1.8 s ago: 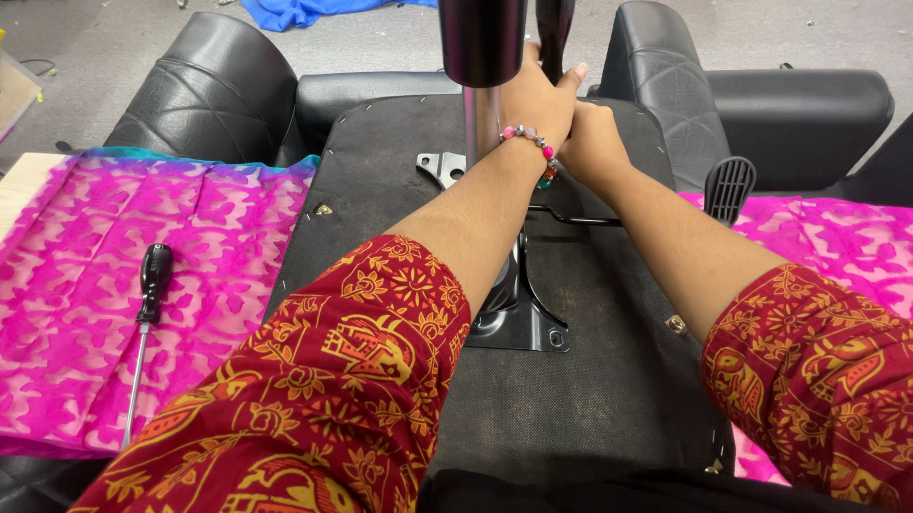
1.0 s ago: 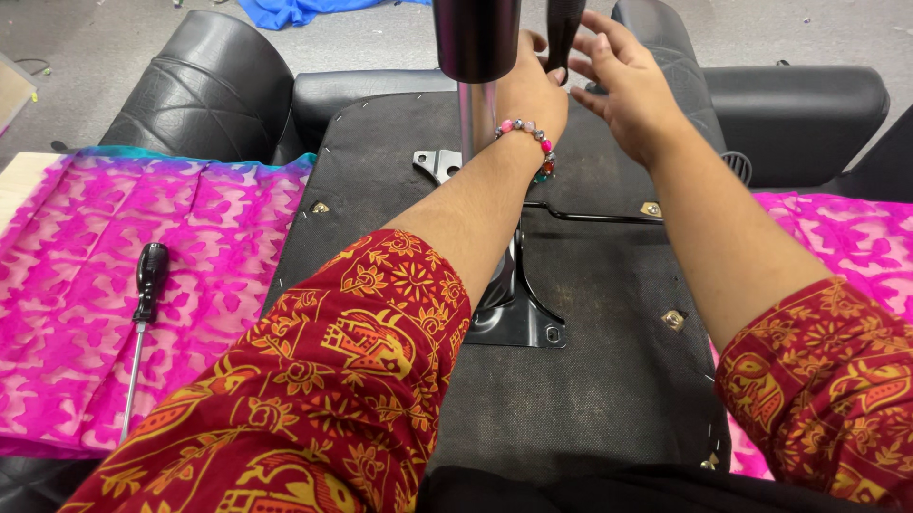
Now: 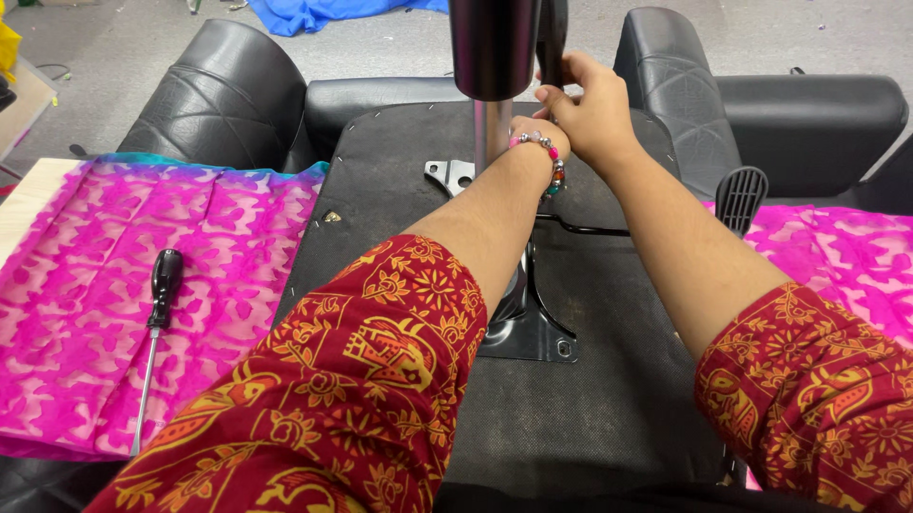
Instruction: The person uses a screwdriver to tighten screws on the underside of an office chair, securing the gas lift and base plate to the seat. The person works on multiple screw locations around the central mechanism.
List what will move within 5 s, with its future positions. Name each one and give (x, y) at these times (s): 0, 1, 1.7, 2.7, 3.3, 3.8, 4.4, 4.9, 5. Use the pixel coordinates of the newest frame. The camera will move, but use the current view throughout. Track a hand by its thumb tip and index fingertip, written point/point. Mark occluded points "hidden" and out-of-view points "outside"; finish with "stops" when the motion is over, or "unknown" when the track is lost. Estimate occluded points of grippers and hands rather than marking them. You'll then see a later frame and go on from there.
large screwdriver with black ribbed handle: (551, 68) (583, 70) (572, 73) (558, 74) (551, 66) (576, 63) (563, 59) stops
left hand: (565, 134)/(549, 119) (569, 150)/(543, 137) (570, 150)/(534, 139) (569, 147)/(551, 123) (559, 112)/(530, 114) (570, 120)/(542, 123) (573, 141)/(562, 124) stops
right hand: (541, 89)/(546, 76) (573, 80)/(558, 71) (551, 92)/(565, 91) (540, 87)/(572, 89) (546, 77)/(532, 83) (548, 77)/(562, 65) (557, 68)/(543, 59) (535, 92)/(551, 54) (538, 85)/(554, 60)

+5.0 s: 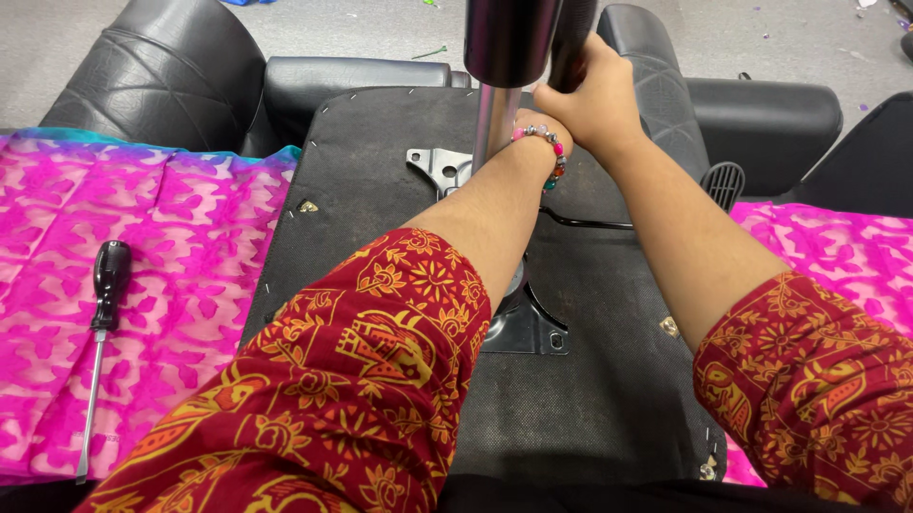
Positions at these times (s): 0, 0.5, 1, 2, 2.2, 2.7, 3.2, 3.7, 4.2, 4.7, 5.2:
large screwdriver with black ribbed handle: (565, 66) (575, 69) (566, 65) (566, 68) (558, 63) (573, 63) (575, 60) (589, 46) (601, 47) (610, 55) (634, 107)
left hand: (564, 139)/(549, 125) (562, 140)/(549, 126) (563, 135)/(549, 122) (565, 136)/(551, 125) (565, 137)/(552, 125) (563, 140)/(551, 129) (562, 143)/(552, 132) (567, 143)/(557, 132) (566, 148)/(558, 137) stops
right hand: (540, 85)/(557, 60) (556, 78)/(542, 73) (544, 96)/(545, 82) (551, 94)/(531, 85) (545, 88)/(535, 81) (553, 82)/(550, 81) (556, 82)/(558, 80) (551, 46)/(566, 83) (575, 27)/(572, 69) (587, 27)/(580, 74) (599, 82)/(590, 125)

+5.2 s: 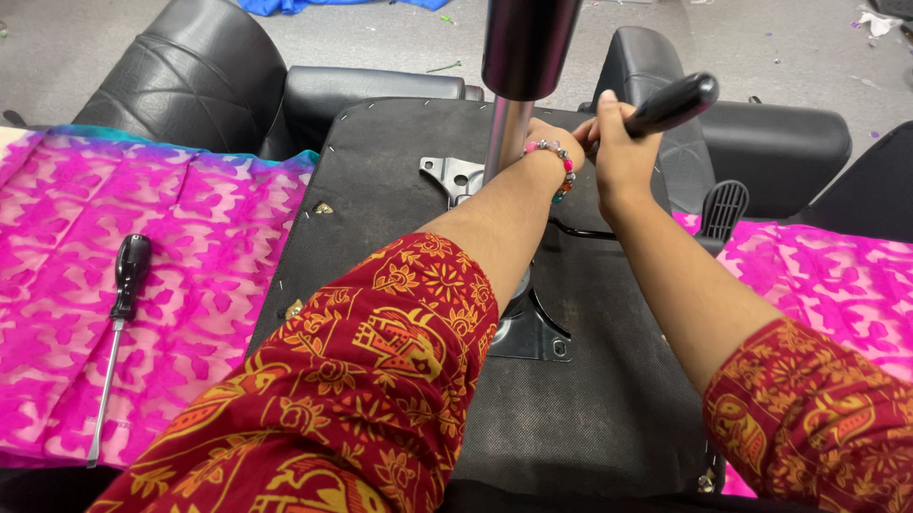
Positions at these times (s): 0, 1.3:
large screwdriver with black ribbed handle: (642, 123) (577, 363)
left hand: (574, 164)/(570, 153) (499, 326)/(488, 293)
right hand: (609, 97)/(598, 138) (566, 355)/(565, 330)

